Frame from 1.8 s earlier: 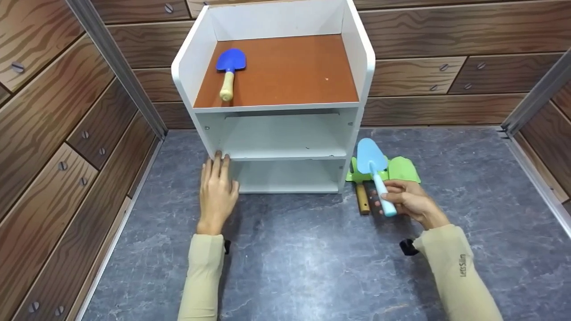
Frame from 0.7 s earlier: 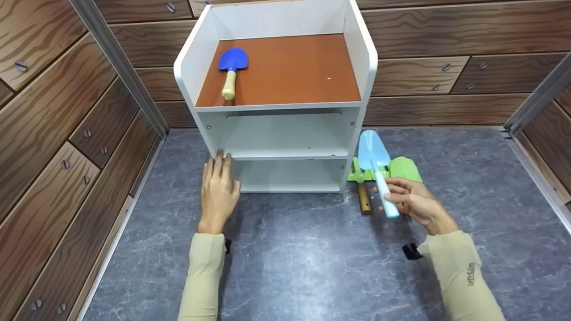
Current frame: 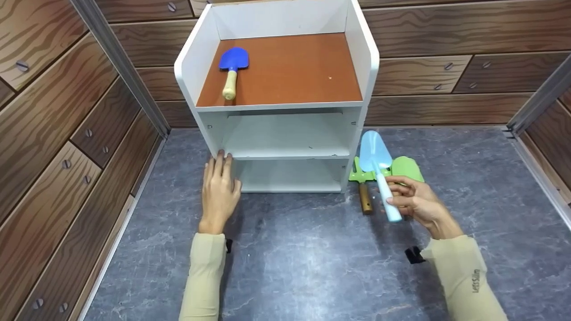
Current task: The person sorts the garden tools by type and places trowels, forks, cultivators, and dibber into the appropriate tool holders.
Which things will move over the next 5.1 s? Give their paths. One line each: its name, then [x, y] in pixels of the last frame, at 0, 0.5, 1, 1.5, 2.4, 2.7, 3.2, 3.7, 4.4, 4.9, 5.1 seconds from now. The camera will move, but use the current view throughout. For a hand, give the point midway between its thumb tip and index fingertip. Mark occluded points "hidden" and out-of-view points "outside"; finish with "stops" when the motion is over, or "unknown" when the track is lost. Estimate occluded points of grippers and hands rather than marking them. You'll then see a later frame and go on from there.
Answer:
light blue trowel: [378, 170] [379, 169] [379, 167] [376, 164] [372, 163] [371, 163] [371, 164] [356, 157] [350, 150] [341, 142] [336, 137]
right hand: [389, 192] [389, 192] [387, 191] [385, 189] [382, 187] [381, 186] [379, 187] [368, 182] [364, 174] [355, 168] [353, 164]

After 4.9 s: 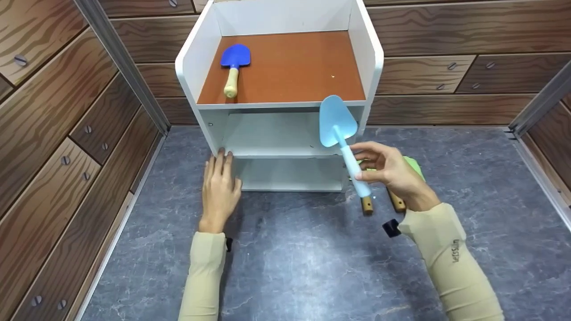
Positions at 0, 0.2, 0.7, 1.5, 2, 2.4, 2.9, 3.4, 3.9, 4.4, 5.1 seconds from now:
light blue trowel: [343, 142] [338, 136] [327, 124] [310, 95] [301, 83] [297, 74] [286, 68] [282, 65] [279, 63] [278, 62] [274, 64]
right hand: [357, 168] [355, 164] [346, 154] [331, 128] [321, 111] [314, 99] [302, 87] [291, 79] [286, 75] [290, 76] [296, 77]

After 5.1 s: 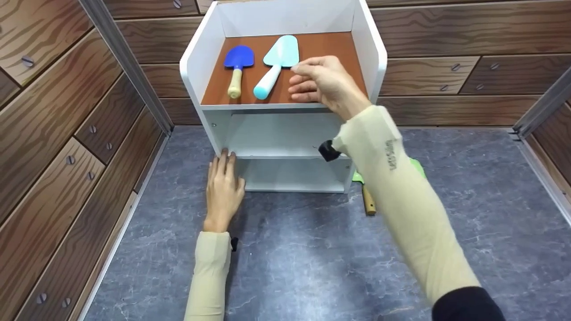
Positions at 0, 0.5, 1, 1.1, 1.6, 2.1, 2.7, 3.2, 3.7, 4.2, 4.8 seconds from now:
right hand: [300, 78] [307, 88] [315, 103] [317, 106] [330, 117] [348, 126] [353, 138] [363, 144] [368, 150] [376, 155] [388, 161]

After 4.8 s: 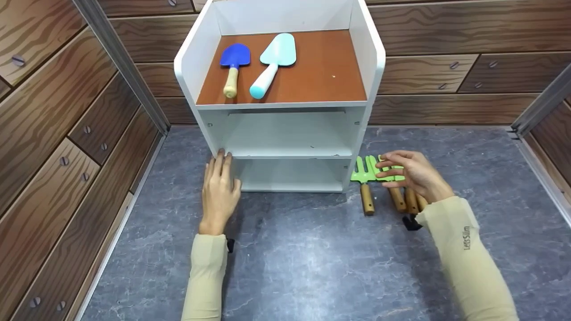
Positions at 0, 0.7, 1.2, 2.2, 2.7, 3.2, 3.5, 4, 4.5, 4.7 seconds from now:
right hand: [387, 161] [398, 167] [405, 176] [423, 185] [423, 187] [419, 195] [416, 199] [412, 201] [414, 197] [414, 196]

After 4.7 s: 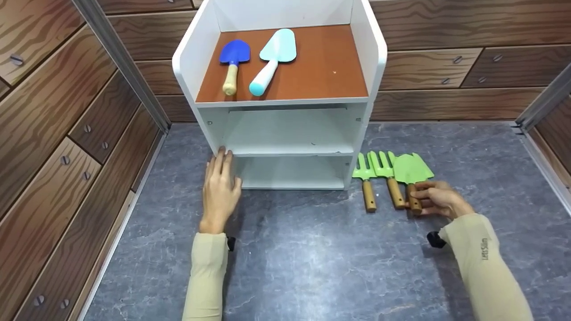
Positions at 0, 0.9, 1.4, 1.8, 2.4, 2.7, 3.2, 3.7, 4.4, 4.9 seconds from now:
green trowel with wooden handle: [409, 179] [410, 171] [405, 167] [401, 163] [397, 163] [394, 162] [391, 160] [392, 160] [388, 158] [384, 154]
right hand: [417, 193] [414, 187] [412, 184] [411, 180] [407, 180] [403, 180] [402, 179] [400, 180] [399, 181] [396, 177]

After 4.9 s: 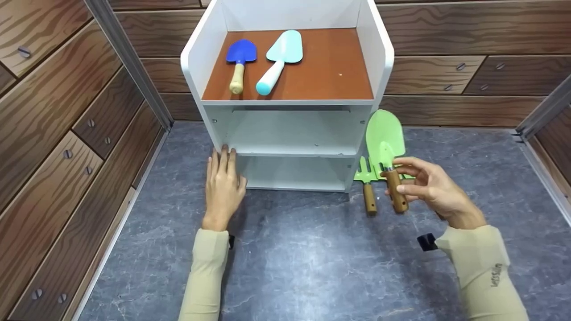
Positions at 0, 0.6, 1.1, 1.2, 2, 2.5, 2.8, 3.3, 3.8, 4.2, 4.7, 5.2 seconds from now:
green trowel with wooden handle: [387, 157] [378, 151] [368, 144] [366, 143] [357, 130] [352, 119] [348, 111] [343, 93] [339, 75] [330, 65] [323, 58] [319, 57]
right hand: [398, 180] [389, 174] [381, 169] [379, 167] [369, 156] [365, 146] [362, 139] [356, 121] [349, 100] [339, 88] [331, 79] [325, 75]

